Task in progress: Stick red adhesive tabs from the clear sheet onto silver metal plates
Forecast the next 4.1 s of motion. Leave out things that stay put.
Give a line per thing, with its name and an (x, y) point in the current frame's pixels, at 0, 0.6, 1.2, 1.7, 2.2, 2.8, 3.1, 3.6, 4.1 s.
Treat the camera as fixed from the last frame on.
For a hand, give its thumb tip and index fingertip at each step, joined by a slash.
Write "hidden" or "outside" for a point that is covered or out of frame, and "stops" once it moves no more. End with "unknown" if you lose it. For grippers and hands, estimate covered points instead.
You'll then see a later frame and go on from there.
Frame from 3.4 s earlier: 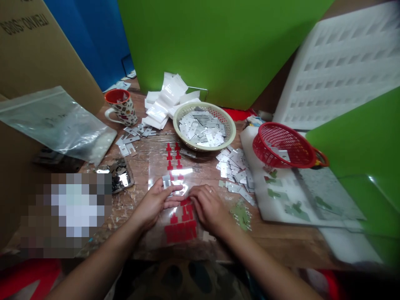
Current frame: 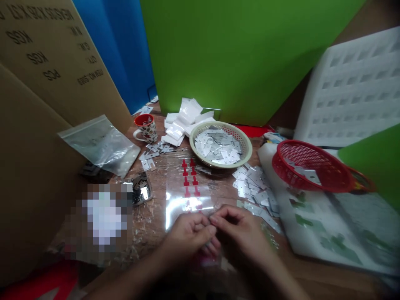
silver metal plate: hidden hidden (196, 194) (204, 205) (193, 214) (192, 209) (189, 208) (194, 210) (206, 227)
red adhesive tab: hidden hidden hidden hidden hidden hidden hidden (223, 226) (210, 224)
left hand: (218, 226)/(216, 233) (161, 158)/(159, 153) (194, 193)/(190, 192) (203, 213)/(203, 205) (201, 209)/(196, 211) (203, 213)/(199, 212) (201, 212)/(198, 210) (207, 218)/(204, 214) (219, 240)/(219, 237)
right hand: (213, 216)/(216, 222) (285, 183)/(276, 179) (202, 209)/(202, 199) (217, 207)/(215, 211) (213, 227)/(210, 228) (214, 230)/(207, 222) (215, 232)/(207, 228) (227, 224)/(226, 221) (215, 229)/(214, 229)

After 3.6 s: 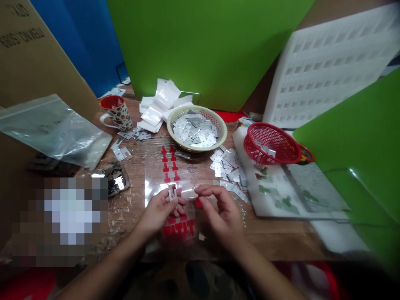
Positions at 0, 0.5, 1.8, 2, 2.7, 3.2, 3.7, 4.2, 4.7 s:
silver metal plate: (173, 193) (183, 205) (184, 208) (185, 212) (185, 212) (201, 193) (267, 145) stops
silver metal plate: (124, 152) (124, 152) (124, 152) (124, 152) (124, 152) (124, 152) (148, 166) (178, 184) (178, 192)
red adhesive tab: (198, 203) (186, 203) (186, 199) (186, 203) (186, 202) (206, 187) hidden hidden hidden
left hand: (184, 199)/(182, 195) (194, 215)/(195, 213) (190, 207)/(193, 215) (192, 208)/(196, 220) (192, 209)/(195, 223) (174, 186)/(175, 192) (126, 155)/(126, 148) (181, 191)/(173, 191) (188, 197)/(175, 199)
right hand: (202, 200)/(201, 197) (190, 206)/(190, 206) (194, 207)/(188, 204) (195, 199)/(191, 199) (196, 194)/(192, 185) (213, 178)/(213, 182) (260, 153)/(254, 150) (195, 222)/(190, 224) (196, 223)/(191, 224)

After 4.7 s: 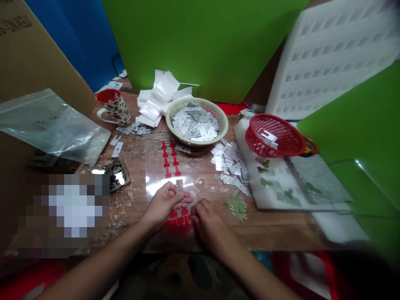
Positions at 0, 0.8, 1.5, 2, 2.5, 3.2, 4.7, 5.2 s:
silver metal plate: (179, 187) (181, 190) (189, 202) (189, 201) (188, 203) (189, 200) hidden (282, 117)
silver metal plate: (117, 149) (117, 149) (117, 149) (117, 149) (117, 149) (117, 149) (117, 149) (132, 157)
red adhesive tab: hidden hidden (193, 197) (193, 197) (192, 197) (191, 193) hidden (283, 127)
left hand: (189, 192)/(176, 193) (188, 192)/(182, 189) (195, 203)/(198, 198) (194, 204)/(198, 197) (193, 197)/(197, 198) (196, 197)/(197, 200) (194, 198)/(191, 207) (133, 139)/(131, 138)
right hand: (197, 216)/(193, 217) (203, 216)/(196, 215) (199, 198)/(199, 199) (199, 199)/(198, 199) (198, 199)/(195, 199) (200, 188)/(197, 188) (186, 190)/(191, 198) (274, 135)/(276, 134)

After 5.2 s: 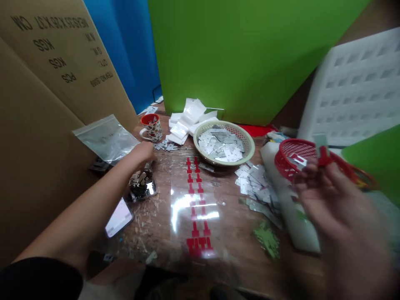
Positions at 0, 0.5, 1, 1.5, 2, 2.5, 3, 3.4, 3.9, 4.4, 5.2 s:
silver metal plate: (164, 169) (176, 178) (190, 187) (199, 204) (202, 202) (203, 201) (212, 212) (213, 215) stops
right hand: (313, 165)/(315, 164) (239, 204)/(235, 197) (211, 241)/(204, 241) (210, 240)/(203, 237) (209, 246)/(199, 235) (211, 245)/(205, 245) (220, 214)/(221, 212) (220, 217)/(220, 214) (221, 217)/(220, 215) (219, 215)/(221, 212) (223, 219)/(219, 216)

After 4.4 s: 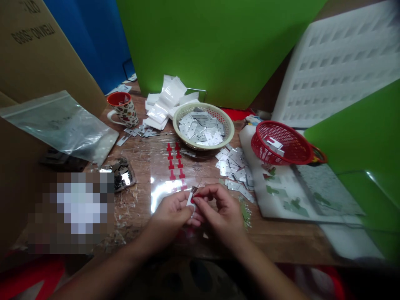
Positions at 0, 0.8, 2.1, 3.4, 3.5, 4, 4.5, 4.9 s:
silver metal plate: (123, 141) (123, 141) (123, 141) hidden hidden (167, 191) stops
right hand: (198, 198)/(200, 196) (201, 202)/(197, 200) (212, 180)/(207, 169) (200, 206)/(195, 205) (189, 220)/(182, 224) (180, 225)/(175, 225) (179, 225)/(171, 217) (178, 228)/(171, 227)

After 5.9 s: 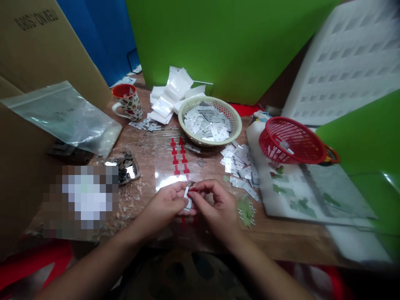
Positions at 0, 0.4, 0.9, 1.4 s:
left hand: (195, 202)/(200, 188) (195, 203)/(200, 188) (199, 196)/(201, 190) (201, 196)/(203, 190)
right hand: (194, 192)/(195, 190) (194, 193)/(194, 192) (199, 193)/(194, 189) (200, 186)/(196, 184)

